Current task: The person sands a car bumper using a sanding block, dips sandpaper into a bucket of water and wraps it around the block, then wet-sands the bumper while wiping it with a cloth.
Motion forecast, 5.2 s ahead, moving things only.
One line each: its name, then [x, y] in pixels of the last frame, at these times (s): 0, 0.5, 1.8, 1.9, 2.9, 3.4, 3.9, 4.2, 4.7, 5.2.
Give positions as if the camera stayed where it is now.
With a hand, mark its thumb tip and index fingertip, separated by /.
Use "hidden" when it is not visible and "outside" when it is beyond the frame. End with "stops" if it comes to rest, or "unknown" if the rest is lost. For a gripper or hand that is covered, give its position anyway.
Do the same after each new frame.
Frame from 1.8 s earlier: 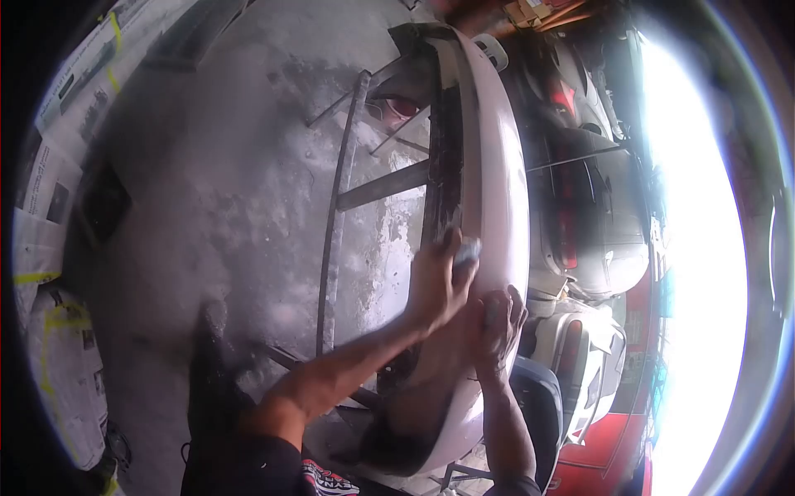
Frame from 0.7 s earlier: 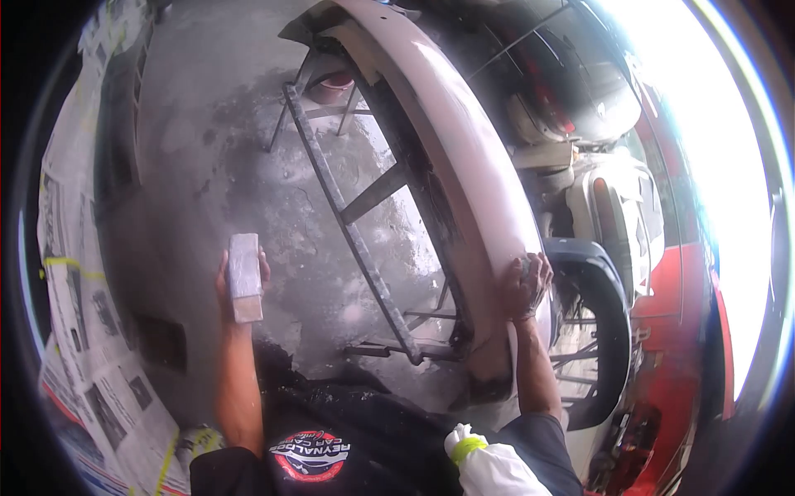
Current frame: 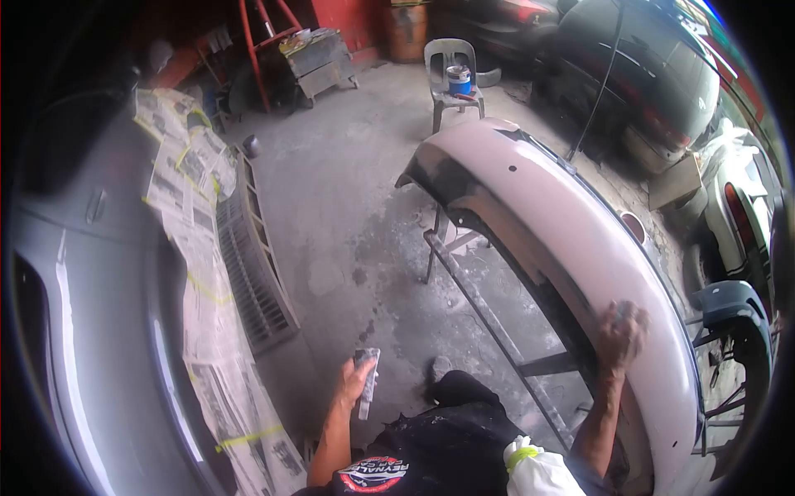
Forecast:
long wooden sanding block: [368, 384] [319, 254] [392, 113] [394, 116] [446, 174] [438, 185] hidden hidden hidden [423, 184]
black sandpaper with yellow backing: [368, 372] [316, 248] [396, 111] [398, 114] [451, 174] [442, 186] [439, 187] [438, 187] [435, 188] [430, 181]
small blue-grey sandpaper piece: [625, 314] [509, 164] [409, 122] [408, 144] hidden hidden hidden hidden hidden hidden
left hand: [374, 359]/[373, 364] [311, 231]/[315, 237] [407, 107]/[406, 111] [409, 112]/[407, 115] [455, 175]/[460, 178] [446, 188]/[455, 190] unknown
right hand: [617, 305]/[627, 303] [478, 170]/[483, 158] [409, 117]/[415, 124] [408, 138]/[413, 148] [440, 175]/[447, 182] [427, 196]/[428, 197] unknown

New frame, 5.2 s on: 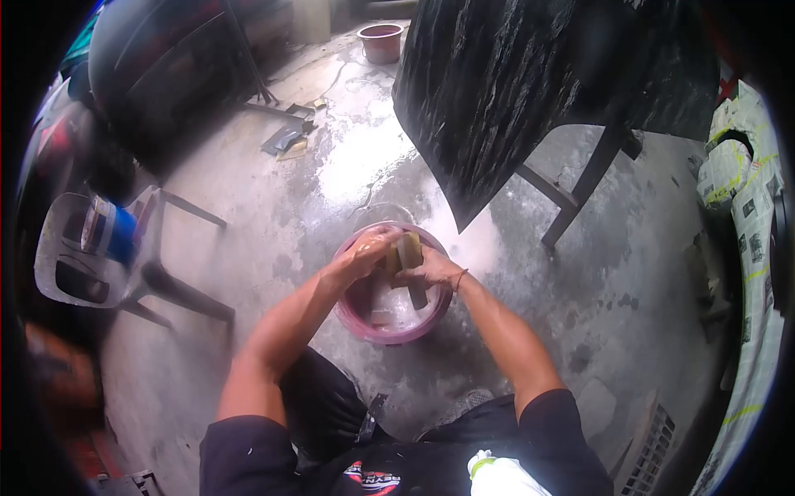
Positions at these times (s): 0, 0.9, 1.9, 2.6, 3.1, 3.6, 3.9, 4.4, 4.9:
long wooden sanding block: [414, 273] [413, 261] [393, 206] [391, 206] [384, 204] [386, 206] [385, 215] [418, 279] [410, 283]
black sandpaper with yellow backing: [400, 254] [390, 213] [387, 199] [379, 206] [372, 205] [372, 208] [376, 211] [364, 235] [366, 236]
left hand: [398, 233]/[400, 233] [407, 254]/[400, 241] [368, 195]/[379, 203] [351, 185]/[382, 195] [357, 189]/[383, 198] [357, 186]/[384, 190] [364, 186]/[390, 194] [355, 212]/[350, 208] [348, 211]/[347, 213]
right hand: [398, 274]/[403, 245] [398, 216]/[386, 229] [394, 213]/[395, 197] [380, 211]/[398, 181] [377, 215]/[394, 179] [381, 209]/[391, 169] [375, 219]/[390, 192] [397, 269]/[394, 239] [387, 304]/[381, 296]

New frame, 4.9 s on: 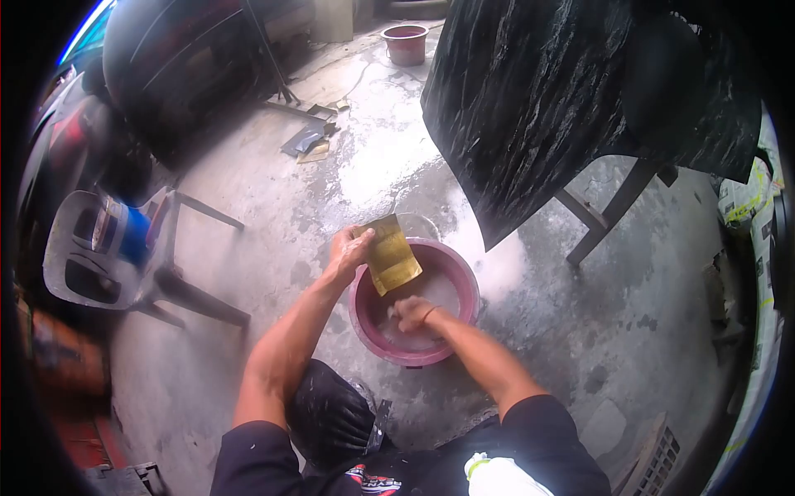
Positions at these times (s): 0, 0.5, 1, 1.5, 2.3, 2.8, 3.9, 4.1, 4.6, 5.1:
black sandpaper with yellow backing: [390, 254] [403, 242] [422, 235] [421, 239] [432, 243] [433, 240] [435, 220] [419, 221] [386, 248] [411, 219]
small wooden sanding block: [397, 315] [416, 249] [418, 246] [420, 236] [428, 231] [433, 230] [473, 214] [439, 229] [432, 242] [499, 220]
left hand: [372, 228]/[371, 228] [398, 225]/[403, 232] [415, 234]/[419, 240] [407, 223]/[416, 233] [426, 243]/[422, 219] [424, 235]/[426, 225] [387, 212]/[383, 203] [399, 209]/[401, 206] [356, 221]/[374, 215] [372, 203]/[384, 187]
right hand: [408, 322]/[402, 313] [402, 256]/[409, 247] [416, 250]/[416, 250] [414, 242]/[417, 237] [421, 227]/[424, 227] [426, 223]/[427, 224] [452, 214]/[453, 208] [432, 226]/[433, 215] [411, 240]/[413, 234] [440, 216]/[441, 209]

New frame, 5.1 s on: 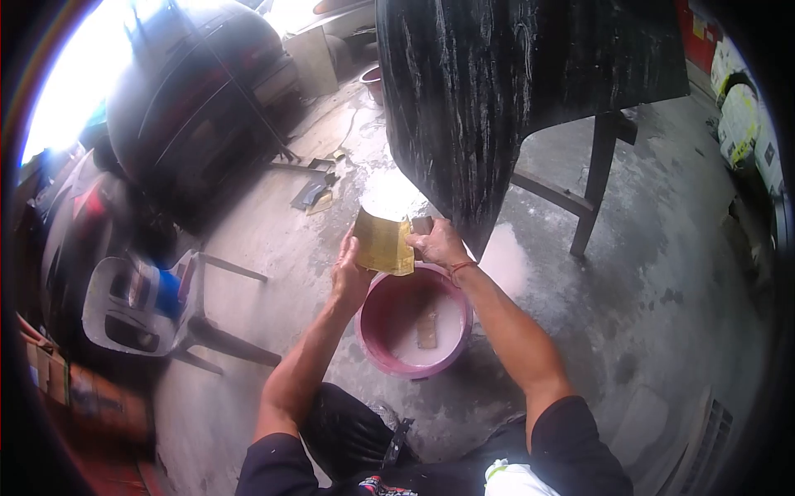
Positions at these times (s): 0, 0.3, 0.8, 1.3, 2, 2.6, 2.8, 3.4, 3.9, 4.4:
black sandpaper with yellow backing: [383, 244] [391, 251] [387, 252] [377, 245] [386, 283] [385, 262] [391, 263] [400, 260] stops
small wooden sanding block: [421, 226] [416, 232] [411, 229] [411, 229] [388, 263] [403, 250] [405, 255] stops
creased yellow sandpaper piece: [322, 203] [322, 203] [322, 203] [322, 203] [322, 203] [322, 203] [322, 203] [322, 203] [308, 220] [297, 216]
left hand: [346, 237]/[357, 221] [375, 246]/[381, 236] [369, 238]/[387, 239] [358, 234]/[373, 236] [346, 275]/[339, 276] [324, 243]/[322, 239] [320, 211]/[314, 205] [311, 198]/[307, 198] [323, 199]/[317, 195] [307, 194]/[307, 194]
right hand: [405, 236]/[408, 230] [407, 239]/[411, 231] [397, 241]/[398, 234] [396, 236]/[400, 229] [376, 281]/[377, 272] [396, 251]/[403, 245] [403, 254]/[407, 249] [402, 253]/[407, 257] [399, 251]/[406, 257] [405, 255]/[410, 259]

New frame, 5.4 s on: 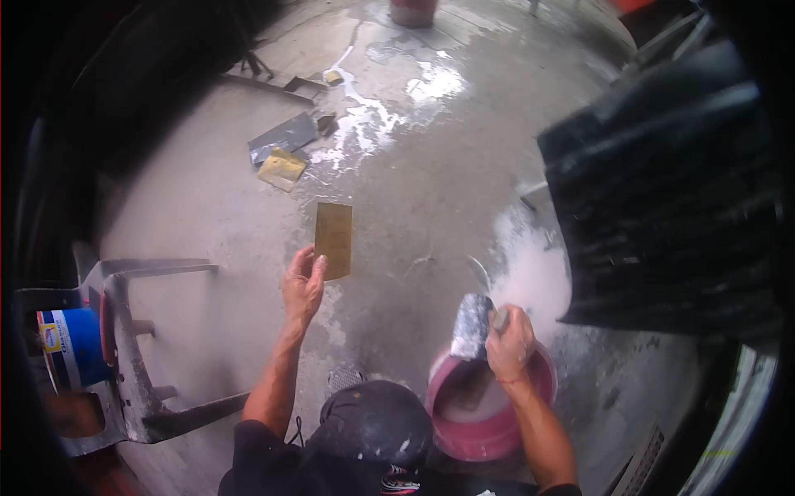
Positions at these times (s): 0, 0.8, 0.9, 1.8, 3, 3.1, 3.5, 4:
black sandpaper with yellow backing: [471, 327] [616, 399] [605, 397] [571, 362] [638, 365] [637, 364] [611, 360] [658, 375]
small wooden sanding block: [501, 319] [648, 365] [633, 361] [574, 361] [686, 380] [678, 376] [661, 352] [692, 393]
yellow-brown sandpaper piece: [333, 241] [526, 411] [505, 408] [589, 383] [340, 261] [271, 246] [267, 245] [286, 375]
left hand: [323, 258]/[320, 246] [511, 394]/[517, 376] [494, 385]/[507, 365] [546, 341]/[553, 325] [328, 260]/[335, 236] [268, 252]/[274, 240] [259, 247]/[245, 259] [656, 396]/[642, 333]
right hand: [497, 322]/[504, 309] [629, 382]/[631, 364] [619, 378]/[624, 354] [549, 383]/[560, 349] [672, 368]/[676, 358] [662, 368]/[666, 362] [639, 346]/[645, 339] [679, 386]/[687, 377]

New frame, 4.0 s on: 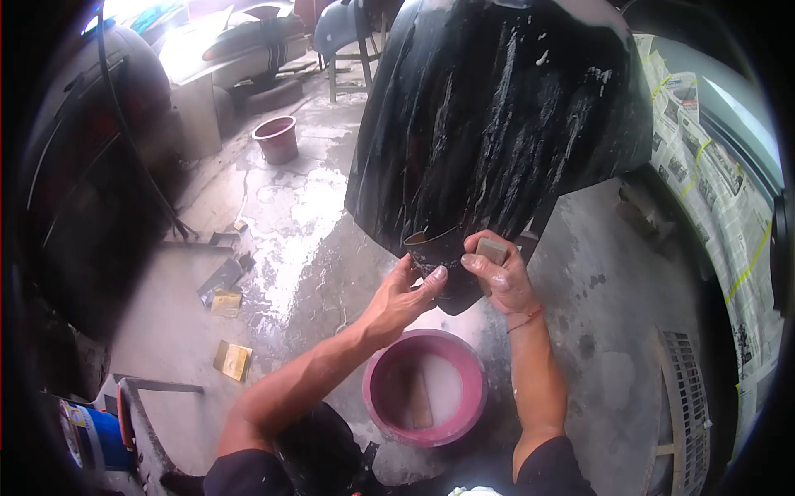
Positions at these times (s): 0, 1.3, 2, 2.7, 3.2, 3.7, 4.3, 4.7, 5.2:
black sandpaper with yellow backing: [441, 262] [428, 267] [439, 261] [403, 259] [423, 270] [417, 268] [416, 273] [428, 288] [426, 289]
small wooden sanding block: [492, 250] [467, 261] [475, 253] [419, 288] [446, 258] [416, 255] [414, 265] [420, 263] [420, 271]
left hand: [440, 271]/[427, 254] [412, 252]/[425, 253] [430, 271]/[428, 263] [403, 251]/[403, 243] [408, 260]/[412, 251] [400, 258]/[410, 242] [402, 252]/[403, 237] [397, 247]/[403, 229] [399, 254]/[404, 244]
right hand: [465, 255]/[466, 246] [437, 275]/[440, 257] [448, 260]/[449, 247] [419, 280]/[416, 266] [440, 268]/[451, 237] [420, 275]/[429, 250] [405, 292]/[423, 251] [445, 259]/[439, 239] [433, 271]/[430, 264]

